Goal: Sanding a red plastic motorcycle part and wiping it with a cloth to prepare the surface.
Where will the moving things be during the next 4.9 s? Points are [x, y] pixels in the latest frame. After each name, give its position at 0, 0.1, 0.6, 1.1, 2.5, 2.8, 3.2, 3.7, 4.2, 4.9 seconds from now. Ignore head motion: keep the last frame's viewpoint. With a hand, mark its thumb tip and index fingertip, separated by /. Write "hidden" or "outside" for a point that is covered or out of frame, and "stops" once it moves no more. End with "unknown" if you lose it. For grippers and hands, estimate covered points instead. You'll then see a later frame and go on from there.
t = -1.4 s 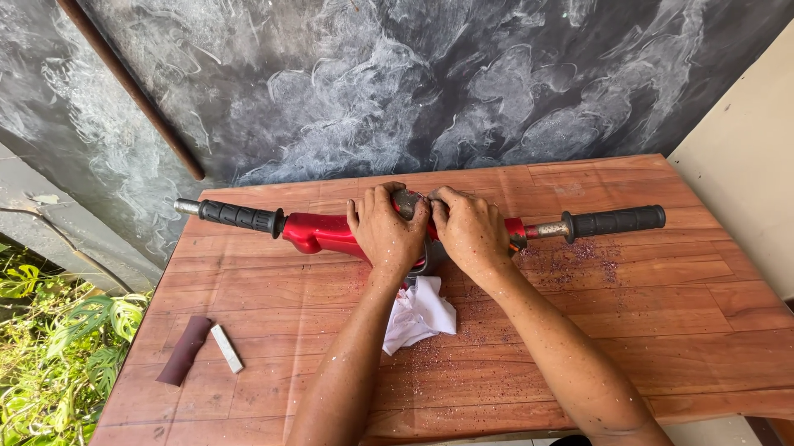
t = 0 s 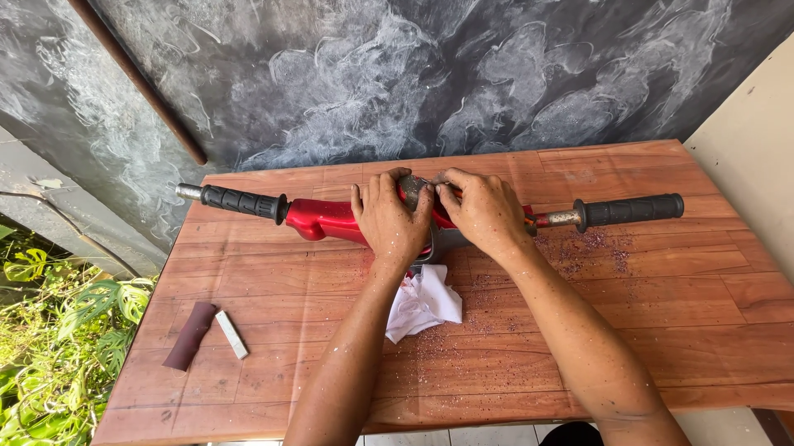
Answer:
orange and black utility knife: [481, 206] [483, 199] [482, 204] [481, 205] [484, 189] [481, 217] [511, 205] [497, 200] [508, 210] [523, 223]
left hand: [429, 192]/[406, 176] [429, 193]/[405, 173] [429, 193]/[405, 176] [426, 194]/[405, 179] [383, 185]/[386, 157] [369, 185]/[371, 152] [358, 182]/[366, 152] [346, 183]/[357, 151] [385, 194]/[395, 163] [452, 219]/[437, 172]
right hand: [444, 186]/[439, 187] [445, 189]/[440, 190] [444, 186]/[439, 186] [441, 189]/[439, 192] [447, 187]/[443, 170] [418, 227]/[401, 203] [452, 186]/[448, 165] [440, 168]/[439, 147] [458, 212]/[450, 197] [486, 200]/[489, 189]

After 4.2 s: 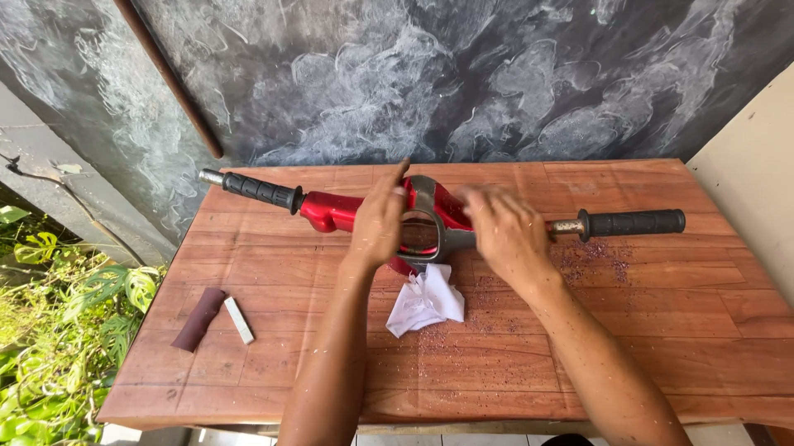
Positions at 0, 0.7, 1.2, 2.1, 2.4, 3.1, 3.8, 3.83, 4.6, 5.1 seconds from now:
orange and black utility knife: [518, 208] [532, 222] [544, 214] [568, 207] [531, 211] [541, 217] [569, 212] [568, 211] [558, 206] [546, 203]
left hand: [398, 187]/[409, 157] [462, 215]/[449, 168] [500, 262]/[478, 202] [469, 231]/[461, 166] [450, 232]/[436, 166] [445, 239]/[443, 180] [500, 251]/[474, 205] [501, 251]/[474, 206] [504, 252]/[471, 211] [489, 247]/[470, 215]
right hand: [468, 209]/[461, 193] [497, 198]/[500, 187] [518, 185]/[515, 173] [545, 173]/[534, 161] [494, 207]/[483, 182] [500, 218]/[493, 214] [526, 234]/[508, 230] [524, 235]/[508, 231] [516, 235]/[507, 236] [502, 234]/[499, 234]

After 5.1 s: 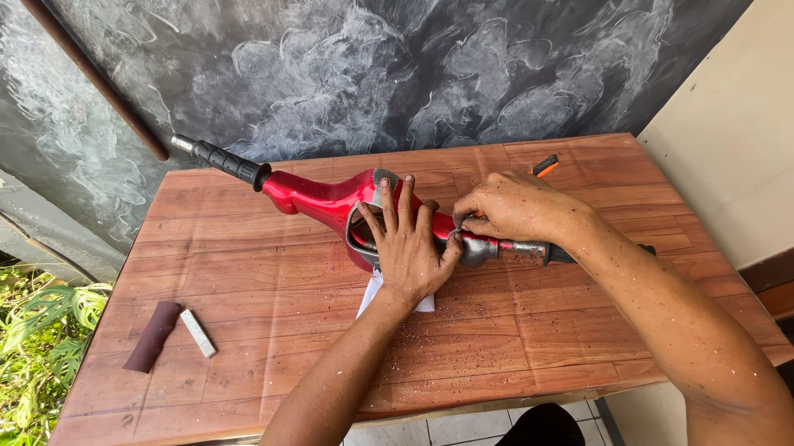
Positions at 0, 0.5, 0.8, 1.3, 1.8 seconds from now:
right hand: [467, 228]/[464, 229] [474, 231]/[471, 233] [457, 230]/[466, 230] [468, 231]/[479, 230] [472, 234]/[482, 233]

